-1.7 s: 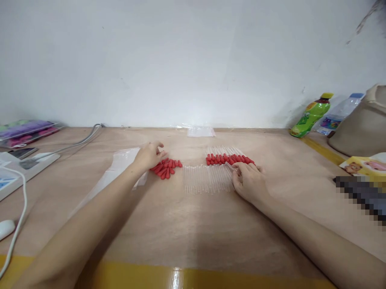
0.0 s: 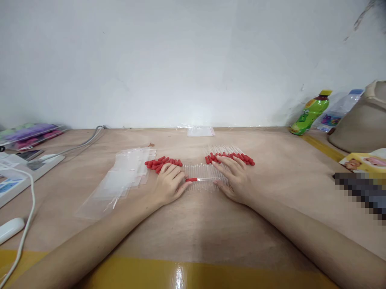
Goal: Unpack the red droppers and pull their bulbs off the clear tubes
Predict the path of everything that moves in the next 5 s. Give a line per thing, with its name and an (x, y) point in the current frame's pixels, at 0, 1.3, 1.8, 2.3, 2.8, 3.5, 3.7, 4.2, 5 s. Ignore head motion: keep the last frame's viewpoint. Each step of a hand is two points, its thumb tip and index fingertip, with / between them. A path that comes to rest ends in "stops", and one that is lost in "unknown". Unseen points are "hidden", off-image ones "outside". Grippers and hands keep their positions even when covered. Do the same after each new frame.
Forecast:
red rubber bulb: (191, 180) (199, 189) (182, 187) (159, 147) (159, 156) hidden hidden hidden hidden
clear dropper tube: (208, 179) (208, 189) (228, 178) (235, 167) (234, 171) hidden hidden hidden hidden
red rubber bulb: (207, 160) (207, 160) (207, 160) (207, 160) (207, 160) (207, 160) (207, 158) (198, 154) (196, 184)
clear dropper tube: hidden hidden hidden hidden hidden hidden (207, 150) (202, 148) (207, 184)
left hand: (190, 182)/(186, 181) (199, 191)/(203, 188) (185, 185)/(189, 183) (161, 149)/(160, 144) (163, 154)/(160, 155) (190, 154)/(187, 155) (214, 162)/(205, 160) (199, 156)/(196, 160) (199, 190)/(201, 179)
right hand: (216, 180)/(213, 165) (210, 189)/(205, 191) (228, 178)/(222, 176) (238, 168)/(237, 166) (235, 170)/(234, 170) (233, 167)/(234, 167) (233, 166)/(233, 168) (235, 166)/(232, 165) (210, 185)/(206, 184)

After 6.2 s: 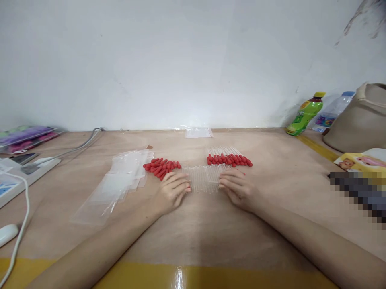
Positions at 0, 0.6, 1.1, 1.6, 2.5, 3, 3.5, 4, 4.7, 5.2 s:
red rubber bulb: (189, 190) (158, 151) (157, 160) hidden hidden hidden hidden hidden hidden hidden
clear dropper tube: (219, 187) (232, 168) (230, 174) hidden hidden hidden hidden hidden hidden hidden
red rubber bulb: hidden hidden hidden hidden (197, 161) (196, 185) (199, 189) (202, 191) (199, 193) (160, 152)
clear dropper tube: hidden hidden hidden hidden (202, 151) (210, 184) (208, 189) (208, 191) (209, 193) (221, 166)
left hand: (191, 190)/(194, 189) (159, 154)/(157, 147) (163, 158)/(158, 158) (185, 159)/(184, 160) (197, 163)/(193, 165) (190, 187)/(191, 185) (202, 190)/(205, 186) (201, 192)/(205, 188) (199, 195)/(200, 191) (161, 154)/(163, 149)
right hand: (222, 187)/(217, 185) (239, 173)/(236, 171) (228, 174)/(231, 173) (222, 186)/(222, 188) (223, 185)/(219, 185) (213, 187)/(207, 180) (209, 190)/(203, 183) (210, 192)/(204, 190) (219, 195)/(210, 190) (226, 170)/(223, 168)

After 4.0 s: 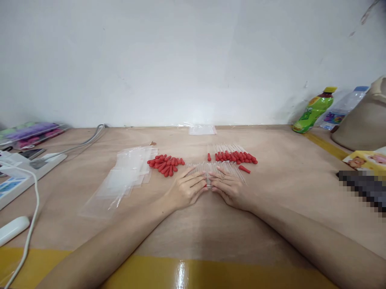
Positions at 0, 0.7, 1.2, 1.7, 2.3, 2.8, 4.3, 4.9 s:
red rubber bulb: (206, 188) (203, 190) (163, 148) (165, 158) hidden hidden hidden hidden
clear dropper tube: (212, 188) (213, 190) (225, 163) (222, 171) hidden hidden hidden hidden
red rubber bulb: (209, 157) (209, 157) (209, 157) (209, 157) (211, 155) (201, 161) (206, 188) (203, 188)
clear dropper tube: (209, 148) (209, 148) (209, 148) (209, 148) (209, 147) (208, 152) (212, 188) (211, 189)
left hand: (205, 188)/(208, 185) (203, 191)/(204, 187) (164, 151)/(166, 145) (172, 158)/(168, 159) (213, 156)/(204, 160) (195, 163)/(192, 163) (205, 190)/(207, 186) (203, 190)/(205, 187)
right hand: (214, 189)/(208, 187) (223, 192)/(214, 187) (230, 167)/(227, 165) (223, 172)/(221, 173) (234, 167)/(231, 174) (230, 169)/(227, 158) (213, 190)/(208, 189) (216, 191)/(210, 190)

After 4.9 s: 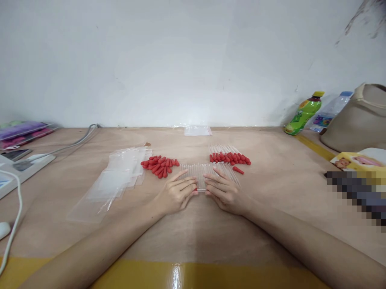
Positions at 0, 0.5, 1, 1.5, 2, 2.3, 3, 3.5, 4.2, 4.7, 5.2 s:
red rubber bulb: (195, 190) (183, 187) (157, 146) (161, 158) hidden hidden hidden hidden hidden hidden hidden
clear dropper tube: (204, 190) (212, 182) (218, 165) (213, 175) hidden hidden hidden hidden hidden hidden hidden
red rubber bulb: hidden hidden hidden hidden hidden hidden (208, 153) (191, 183) (197, 188) (197, 192) (194, 193)
clear dropper tube: hidden hidden hidden hidden hidden hidden (210, 147) (205, 178) (204, 187) (204, 190) (203, 192)
left hand: (197, 192)/(199, 189) (186, 186)/(189, 184) (159, 149)/(158, 145) (169, 157)/(167, 161) (175, 157)/(172, 158) (193, 162)/(191, 161) (211, 153)/(208, 157) (185, 185)/(186, 184) (198, 189)/(201, 185) (199, 192)/(200, 187) (196, 194)/(199, 191)
right hand: (210, 193)/(204, 191) (219, 186)/(214, 183) (220, 168)/(216, 168) (206, 181)/(212, 174) (217, 174)/(219, 171) (218, 173)/(221, 175) (223, 171)/(222, 170) (209, 188)/(204, 174) (205, 190)/(202, 185) (206, 191)/(202, 192) (208, 194)/(202, 193)

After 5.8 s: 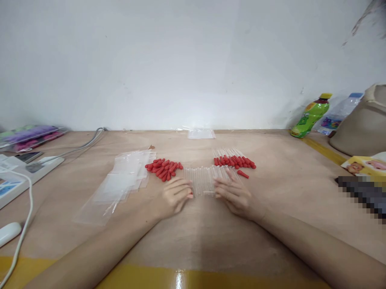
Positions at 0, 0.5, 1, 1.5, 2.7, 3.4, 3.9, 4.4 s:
red rubber bulb: (191, 196) (157, 155) (152, 164) hidden hidden hidden hidden hidden
clear dropper tube: (212, 193) (227, 168) (223, 177) hidden hidden hidden hidden hidden
clear dropper tube: hidden hidden hidden hidden (208, 182) (207, 188) stops
left hand: (192, 196)/(194, 195) (157, 159)/(159, 152) (161, 164)/(157, 163) (181, 162)/(179, 164) (189, 190)/(189, 188) (200, 190)/(205, 185) (201, 191)/(205, 187) (200, 191)/(203, 188)
right hand: (220, 196)/(213, 193) (232, 171)/(229, 170) (218, 182)/(221, 174) (219, 192)/(217, 188) (215, 193)/(211, 178) (209, 190)/(205, 187) (209, 190)/(204, 193) (210, 192)/(205, 193)

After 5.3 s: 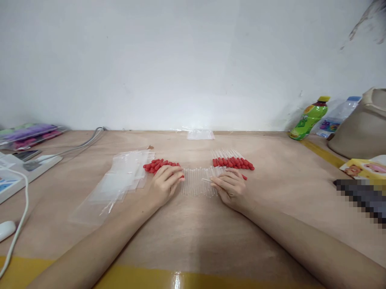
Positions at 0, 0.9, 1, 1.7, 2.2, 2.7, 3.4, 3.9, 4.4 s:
red rubber bulb: (182, 179) (160, 164) hidden hidden hidden hidden hidden hidden hidden
clear dropper tube: (209, 181) (217, 178) hidden hidden hidden hidden hidden hidden hidden
clear dropper with red bulb: hidden hidden hidden (215, 160) (219, 160) (204, 169) (203, 185) (204, 187) (205, 190)
left hand: (182, 178)/(184, 176) (171, 168)/(170, 164) (173, 169)/(173, 166) (198, 169)/(197, 169) (227, 161)/(218, 164) (195, 176)/(195, 175) (198, 187)/(202, 184) (199, 190)/(204, 184) (201, 191)/(206, 185)
right hand: (215, 184)/(211, 181) (221, 176)/(219, 175) (218, 178)/(216, 176) (213, 182)/(217, 178) (214, 181)/(216, 180) (217, 180)/(223, 163) (211, 185)/(210, 184) (207, 189)/(203, 186) (207, 190)/(202, 187)

